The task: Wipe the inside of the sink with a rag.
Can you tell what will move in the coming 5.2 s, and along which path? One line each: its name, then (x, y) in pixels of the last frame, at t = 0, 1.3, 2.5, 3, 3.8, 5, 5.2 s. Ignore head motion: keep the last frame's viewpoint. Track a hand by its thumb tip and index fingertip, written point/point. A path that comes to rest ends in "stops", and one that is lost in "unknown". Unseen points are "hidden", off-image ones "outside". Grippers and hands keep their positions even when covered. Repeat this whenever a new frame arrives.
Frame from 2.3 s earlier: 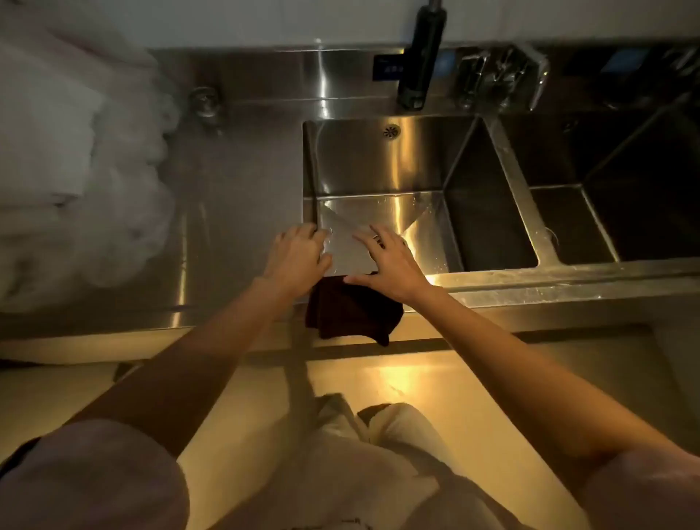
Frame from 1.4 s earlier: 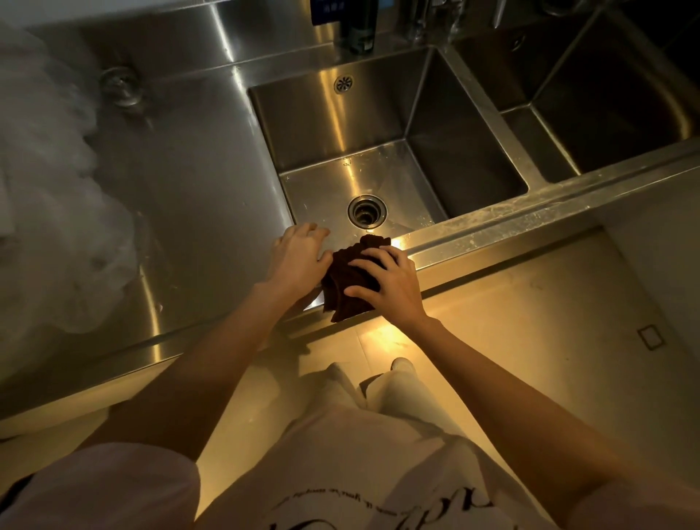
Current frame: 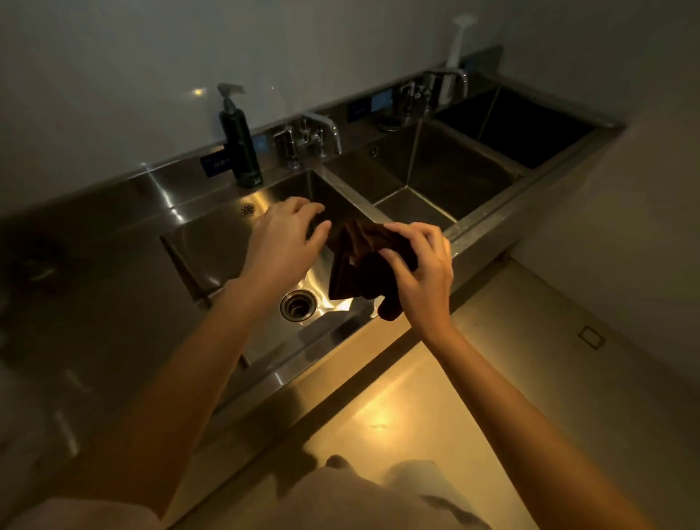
dark brown rag: (370, 267) (566, 183) (432, 144) (411, 181) (380, 223) (362, 225) (372, 233)
left hand: (326, 219)/(321, 203) (498, 164)/(487, 153) (395, 172)/(384, 166) (389, 194)/(377, 193) (385, 199)/(375, 198) (385, 203)/(379, 204) (386, 203)/(381, 205)
right hand: (388, 247)/(390, 226) (579, 164)/(581, 149) (426, 140)/(421, 130) (409, 181)/(401, 176) (374, 217)/(367, 215) (368, 237)/(354, 221) (378, 243)/(367, 233)

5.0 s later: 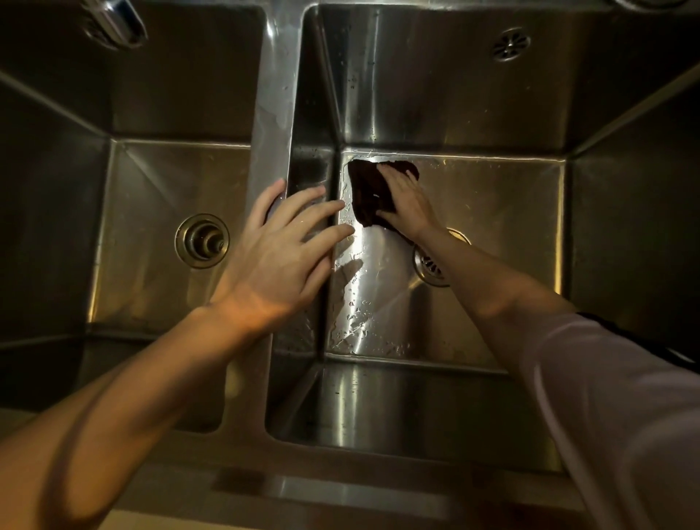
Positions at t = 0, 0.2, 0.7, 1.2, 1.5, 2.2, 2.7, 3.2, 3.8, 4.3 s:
dark brown rag: (380, 192) (383, 219) (380, 204) (376, 205) (372, 183) (371, 181) (371, 182) (373, 178) (376, 179) (399, 178)
left hand: (328, 252)/(341, 229) (328, 256)/(343, 234) (327, 260)/(342, 241) (325, 254)/(339, 240) (331, 254)/(339, 247) (330, 251)/(338, 248) (327, 252)/(338, 245) (339, 246)/(340, 233) (342, 249)/(340, 234) (341, 249)/(344, 229)
right hand: (379, 215)/(382, 170) (383, 240)/(383, 209) (377, 219)/(378, 198) (378, 225)/(373, 203) (374, 195)/(366, 175) (363, 194)/(363, 172) (362, 191)/(362, 171) (367, 183)/(367, 162) (374, 184)/(372, 164) (396, 186)/(396, 166)

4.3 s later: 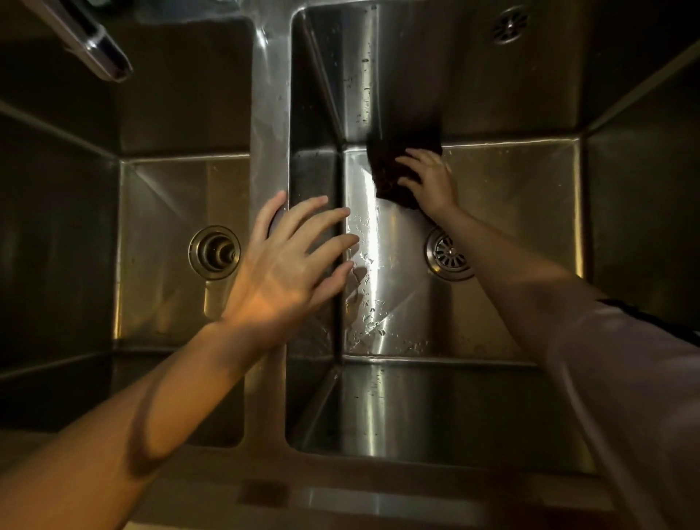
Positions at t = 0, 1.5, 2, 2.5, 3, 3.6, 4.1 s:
dark brown rag: (404, 173) (438, 181) (461, 180) (386, 229) (380, 182) (378, 205) (385, 236)
right hand: (402, 181)/(400, 160) (438, 189)/(437, 168) (457, 187)/(458, 165) (388, 243)/(382, 223) (373, 194)/(371, 174) (373, 214)/(370, 195) (394, 253)/(384, 232)

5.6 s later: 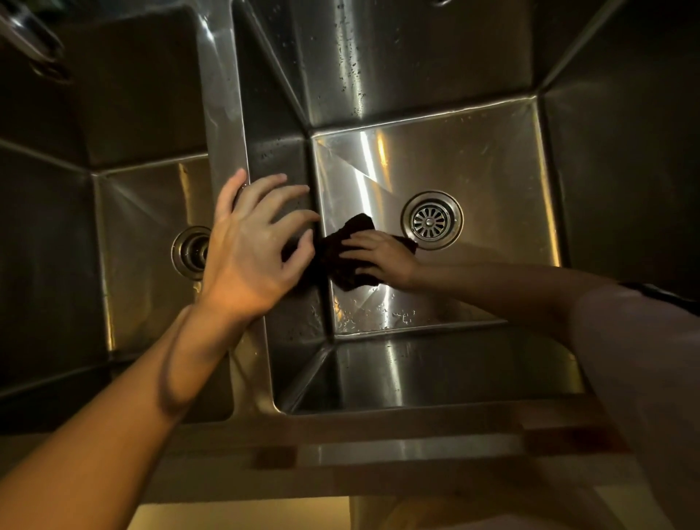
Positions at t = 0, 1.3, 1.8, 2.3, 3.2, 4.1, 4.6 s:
dark brown rag: (357, 254) (381, 242) (373, 312) (365, 294) (374, 302) (447, 299) (443, 278)
right hand: (358, 271)/(345, 253) (394, 258)/(381, 241) (389, 333)/(372, 321) (366, 309)/(349, 299) (385, 320)/(368, 308) (472, 313)/(447, 300) unknown

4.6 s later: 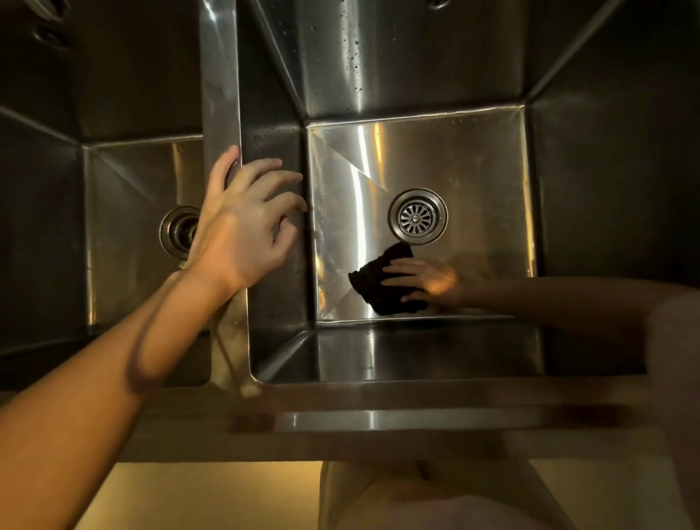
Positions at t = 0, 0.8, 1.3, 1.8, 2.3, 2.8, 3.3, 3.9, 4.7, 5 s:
dark brown rag: (424, 271) (419, 237) (386, 162) (412, 141) (413, 155) (398, 160) (465, 148) (490, 142) (495, 170) (478, 171)
left hand: (290, 214)/(301, 211) (291, 213)/(300, 204) (288, 210)/(296, 202) (289, 211)/(299, 204) (299, 215)/(305, 194) (321, 124)/(330, 126) (318, 120)/(329, 129) (317, 123)/(327, 131) (314, 125)/(323, 133) (314, 127)/(323, 135)

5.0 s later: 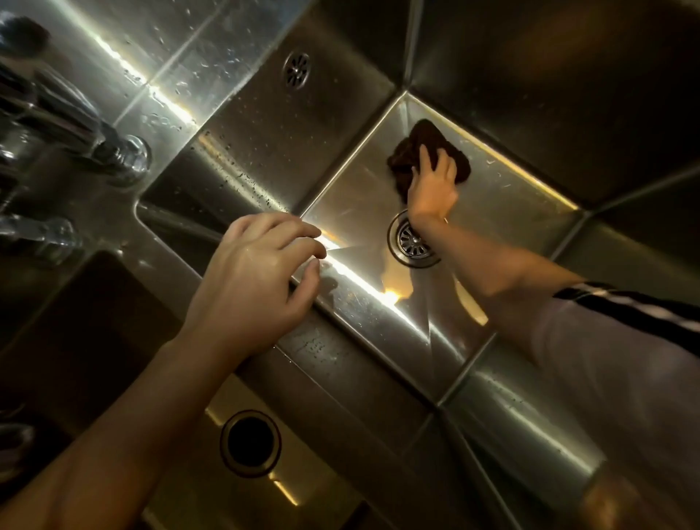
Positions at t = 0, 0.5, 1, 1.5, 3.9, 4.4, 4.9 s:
dark brown rag: (428, 162) (446, 172) (464, 156) (458, 159) hidden hidden (459, 278)
right hand: (418, 170)/(427, 148) (435, 185)/(451, 168) (461, 166)/(471, 146) (459, 167)/(468, 146) unknown

